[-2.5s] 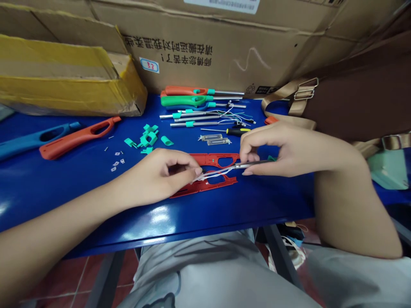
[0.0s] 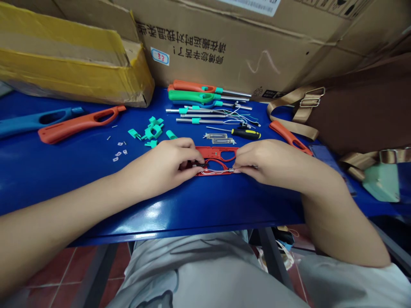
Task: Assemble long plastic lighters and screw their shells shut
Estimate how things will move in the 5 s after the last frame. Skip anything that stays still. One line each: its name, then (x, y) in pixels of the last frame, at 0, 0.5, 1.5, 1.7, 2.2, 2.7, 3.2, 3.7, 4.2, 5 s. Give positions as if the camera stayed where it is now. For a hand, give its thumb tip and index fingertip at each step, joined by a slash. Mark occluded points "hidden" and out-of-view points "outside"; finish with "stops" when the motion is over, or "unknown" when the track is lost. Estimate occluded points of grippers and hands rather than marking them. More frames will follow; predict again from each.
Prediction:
red lighter shell half: (209, 169) (208, 170) (209, 174) (209, 174) (205, 173) (205, 178) stops
metal nozzle tube with wires and igniter: (234, 170) (229, 172) (232, 174) (236, 173) (235, 173) (226, 175) (227, 178) (228, 186) (228, 182) (230, 180)
green plastic trigger: hidden hidden (144, 146) (160, 132) (213, 157) (217, 169) (218, 169) (223, 179) (224, 173) (221, 174)
left hand: (201, 168)/(204, 166) (198, 169)/(206, 168) (201, 178)/(205, 176) (200, 174)/(206, 172) (199, 168)/(204, 166) (201, 170)/(205, 172) (202, 172)/(203, 174) (203, 177)/(205, 179) (206, 179)/(205, 181) (208, 174)/(209, 177)
right hand: (242, 168)/(242, 177) (231, 169)/(233, 173) (152, 150)/(156, 148) (166, 136)/(170, 136) (221, 164)/(224, 165) (231, 172)/(230, 177) (226, 171)/(232, 174) (234, 182)/(236, 184) (243, 177)/(241, 180) (237, 179)/(237, 182)

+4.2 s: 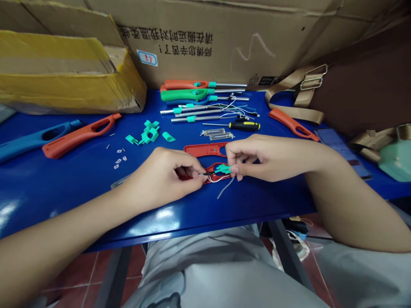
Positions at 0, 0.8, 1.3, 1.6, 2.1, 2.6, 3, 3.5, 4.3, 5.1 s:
metal nozzle tube with wires and igniter: (229, 179) (230, 176) (227, 175) (226, 175) (226, 175) (225, 174) (227, 173) (232, 170) (227, 173) (224, 172)
left hand: (205, 178)/(205, 179) (206, 173)/(208, 176) (209, 172)/(209, 175) (209, 173)/(210, 175) (208, 173)/(210, 173) (204, 172)/(213, 171) (208, 175)/(211, 178) (209, 174)/(211, 177) (208, 176)/(211, 179) (205, 175)/(211, 168)
right hand: (243, 172)/(241, 175) (237, 174)/(237, 178) (236, 172)/(237, 178) (236, 172)/(241, 179) (232, 170)/(234, 179) (233, 169)/(233, 177) (236, 168)/(233, 175) (236, 165)/(239, 168) (233, 168)/(241, 176) (229, 167)/(231, 177)

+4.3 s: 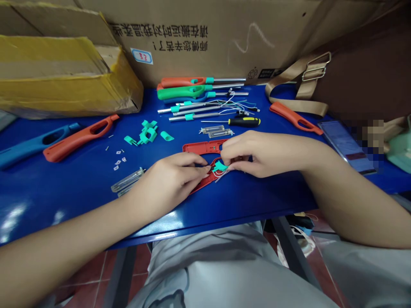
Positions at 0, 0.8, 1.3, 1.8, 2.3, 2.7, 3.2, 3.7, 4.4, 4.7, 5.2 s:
red lighter shell half: (206, 180) (203, 177) (203, 177) (202, 177) (202, 177) (202, 177) (201, 177) (201, 177) (201, 178) (201, 177) (199, 174)
metal nozzle tube with wires and igniter: (227, 171) (224, 170) (223, 170) (222, 171) (225, 171) (224, 168) (227, 169) (223, 170) (218, 174) (217, 173) (215, 176)
green plastic trigger: (220, 167) (215, 165) (215, 165) (214, 166) (212, 169) (214, 169) (211, 171) stops
left hand: (207, 175)/(211, 177) (205, 174)/(210, 166) (202, 171)/(211, 164) (201, 171)/(210, 162) (198, 174)/(215, 163) (197, 172)/(219, 164) (196, 172)/(217, 166) (197, 172)/(217, 168) (198, 173)/(214, 164) (198, 174)/(209, 166) (203, 179)/(214, 170)
right hand: (233, 166)/(241, 174) (229, 164)/(231, 175) (228, 167)/(234, 175) (226, 169)/(230, 174) (231, 171)/(224, 180) (234, 165)/(229, 173) (236, 169)/(232, 176) (229, 171)/(226, 176) (224, 169)/(224, 179) (224, 169)/(226, 178) (224, 168)/(223, 177)

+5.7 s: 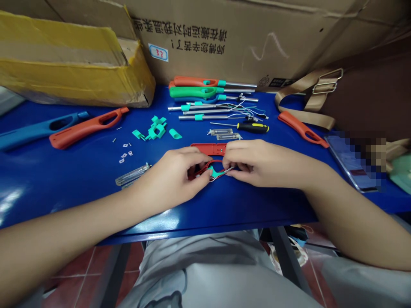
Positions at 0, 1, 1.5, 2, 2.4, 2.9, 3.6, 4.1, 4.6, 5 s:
red lighter shell half: (203, 169) (215, 163) (212, 160) (212, 157) (210, 158) (208, 164) (203, 167) (202, 170) (200, 168) (203, 170)
metal nozzle tube with wires and igniter: (229, 169) (225, 165) (224, 167) (223, 168) (220, 173) (219, 174) (223, 170) (220, 172) (217, 170) (214, 167)
green plastic trigger: (215, 173) (216, 168) (216, 168) (216, 167) (215, 169) (214, 171) (214, 169) (216, 170) (224, 167) (225, 167)
left hand: (212, 172)/(217, 169) (209, 179)/(211, 174) (199, 176)/(209, 171) (202, 177)/(210, 174) (211, 173)/(216, 177) (210, 170)/(217, 174) (209, 172)/(218, 179) (208, 179)/(219, 180) (209, 168)/(220, 163) (139, 177)/(139, 167)
right hand: (233, 172)/(229, 175) (225, 168)/(230, 167) (227, 165)/(229, 169) (227, 168)/(229, 170) (225, 168)/(230, 172) (225, 167)/(230, 172) (224, 173)/(221, 175) (224, 168)/(223, 172) (221, 174)/(216, 174) (223, 173)/(219, 176)

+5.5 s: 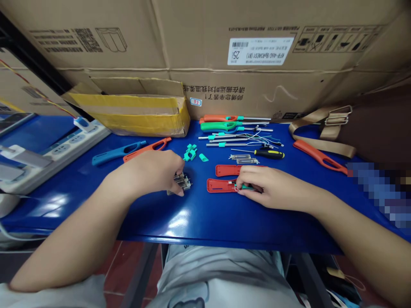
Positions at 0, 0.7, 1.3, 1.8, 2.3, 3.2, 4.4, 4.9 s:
metal nozzle tube with wires and igniter: (236, 186) (307, 184) stops
clear lighter gas tank: (180, 179) (180, 179) (180, 179) (180, 179) (180, 179) (180, 179) (180, 179) (175, 170)
small white valve lever: hidden hidden hidden (165, 157) (232, 175) (235, 173) (234, 175) (237, 174)
left hand: (182, 194)/(174, 183) (164, 160)/(168, 158) (160, 166)/(170, 163) (163, 161)/(167, 164) (238, 174)/(234, 176) (236, 172)/(235, 173) (226, 173)/(229, 176) (171, 171)/(173, 171)
right hand: (244, 192)/(240, 193) (264, 150)/(261, 150) (255, 159)/(253, 158) (254, 160)/(251, 158) (232, 187)/(234, 184) (233, 175)/(237, 177) (238, 177)/(239, 180) (242, 175)/(242, 180)

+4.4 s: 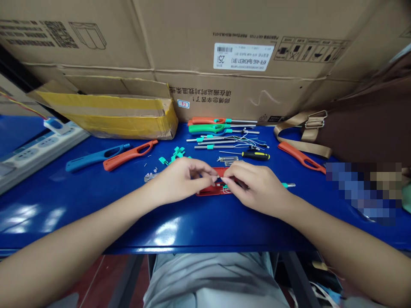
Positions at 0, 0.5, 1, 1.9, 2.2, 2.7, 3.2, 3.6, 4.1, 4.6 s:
metal nozzle tube with wires and igniter: (288, 185) (288, 185) (288, 185) (288, 185) (288, 185) (288, 185) (288, 185) (253, 188) (229, 190) (229, 188)
green plastic trigger: (227, 187) (227, 187) (227, 187) (227, 187) (227, 187) (227, 187) (227, 187) (227, 187) (234, 187) (235, 188)
clear lighter gas tank: (152, 176) (161, 175) (178, 170) (218, 189) (222, 188) (224, 190) (225, 190) (214, 174) stops
small white valve lever: (221, 178) (224, 177) (226, 174) (234, 183) (233, 185) (233, 186) (233, 186) (222, 170) (221, 172) (220, 175)
left hand: (213, 176)/(216, 179) (156, 176)/(159, 175) (179, 175)/(182, 174) (232, 193)/(228, 199) (233, 196)/(224, 204) (235, 197)/(222, 208) (236, 197)/(223, 210) (226, 177)/(221, 186) (221, 171)/(213, 184) (222, 175)/(213, 189)
right hand: (225, 180)/(226, 183) (229, 178)/(229, 183) (230, 176)/(230, 180) (237, 186)/(235, 188) (238, 188)/(236, 192) (237, 187)/(238, 196) (237, 187)/(238, 197) (235, 177)/(233, 174) (231, 192)/(230, 189) (235, 189)/(231, 191)

